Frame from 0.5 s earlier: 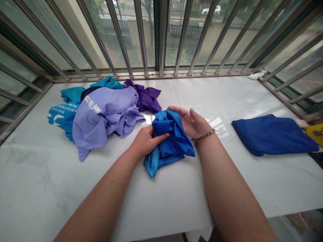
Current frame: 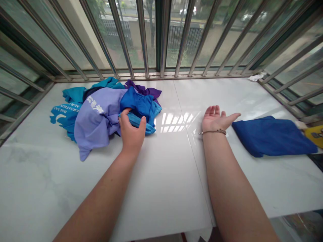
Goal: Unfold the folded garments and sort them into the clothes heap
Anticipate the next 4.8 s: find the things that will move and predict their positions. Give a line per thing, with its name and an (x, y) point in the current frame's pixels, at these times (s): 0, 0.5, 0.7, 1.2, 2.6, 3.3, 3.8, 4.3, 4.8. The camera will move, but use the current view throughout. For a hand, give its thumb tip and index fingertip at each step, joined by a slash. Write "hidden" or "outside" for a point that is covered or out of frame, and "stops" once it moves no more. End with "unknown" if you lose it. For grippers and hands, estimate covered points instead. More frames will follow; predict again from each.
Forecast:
navy blue garment: (274, 136) (274, 136) (274, 136) (274, 136) (267, 136) (241, 123) (237, 121) (202, 103) (194, 101)
left hand: (143, 117)/(130, 109) (146, 116)/(145, 127) (152, 118)/(151, 130) (158, 121)/(155, 131) (157, 122)/(156, 131) (158, 123)/(156, 132) (159, 123)/(156, 132) (160, 124)/(157, 133) (164, 125)/(162, 131)
right hand: (235, 104)/(222, 102) (247, 120)/(238, 117) (247, 119)/(237, 115) (250, 118)/(249, 114) (234, 114)/(233, 111) (208, 103)/(209, 101) (205, 111)/(203, 109) (190, 108)/(187, 108) (186, 112)/(188, 105)

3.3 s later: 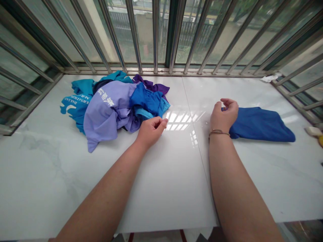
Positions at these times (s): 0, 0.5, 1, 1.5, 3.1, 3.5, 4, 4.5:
navy blue garment: (257, 124) (252, 122) (216, 101) (206, 99) hidden (192, 125) stops
left hand: (167, 120)/(163, 129) (168, 120)/(164, 129) (169, 121)/(164, 130) (175, 122)/(171, 128) (177, 129)/(172, 117) (178, 125)/(173, 119) (177, 125)/(173, 120) (176, 125)/(173, 123)
right hand: (219, 103)/(220, 101) (214, 111)/(212, 109) (199, 106)/(195, 107) (194, 111)/(197, 103) unknown

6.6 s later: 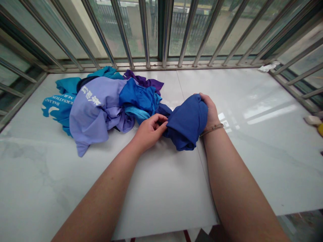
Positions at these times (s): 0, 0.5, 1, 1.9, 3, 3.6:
navy blue garment: (186, 122) (185, 123) (186, 123) (182, 129) (181, 125) (181, 125)
right hand: (198, 89)/(197, 98) (198, 91)/(197, 98) (198, 91)/(197, 98) (188, 96)/(187, 104) (186, 96)/(190, 99) (186, 95)/(190, 99)

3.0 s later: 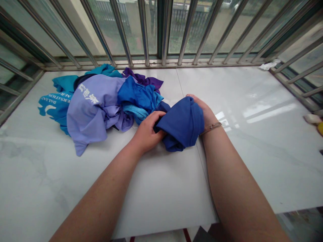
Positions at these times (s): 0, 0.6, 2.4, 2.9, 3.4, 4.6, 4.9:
navy blue garment: (181, 124) (180, 124) (182, 132) (160, 140) (181, 127) (183, 131) (182, 133)
left hand: (170, 127)/(170, 118) (166, 126)/(169, 118) (175, 136)/(174, 121) unknown
right hand: (186, 95)/(189, 98) (186, 93)/(190, 98) (181, 103)/(182, 102) (182, 131)/(169, 119) (193, 95)/(189, 92) (188, 118)/(183, 98) (187, 120)/(176, 103)

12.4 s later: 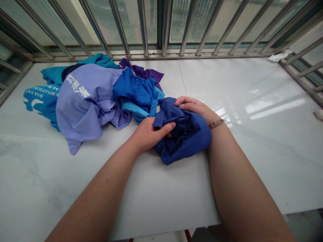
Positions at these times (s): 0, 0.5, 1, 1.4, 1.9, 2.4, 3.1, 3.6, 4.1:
navy blue garment: (182, 132) (182, 132) (182, 131) (182, 131) (182, 129) (193, 118) (178, 127) (186, 146) (187, 129)
left hand: (176, 124)/(168, 134) (176, 124)/(168, 134) (176, 124)/(168, 134) (176, 124)/(168, 134) (173, 120)/(168, 105) (179, 131)/(174, 113) (153, 107)/(159, 102) (154, 113)/(162, 118) (140, 95)/(150, 99)
right hand: (178, 108)/(177, 105) (178, 108)/(177, 105) (179, 107)/(177, 104) (181, 106)/(179, 102) (187, 115)/(184, 108) unknown

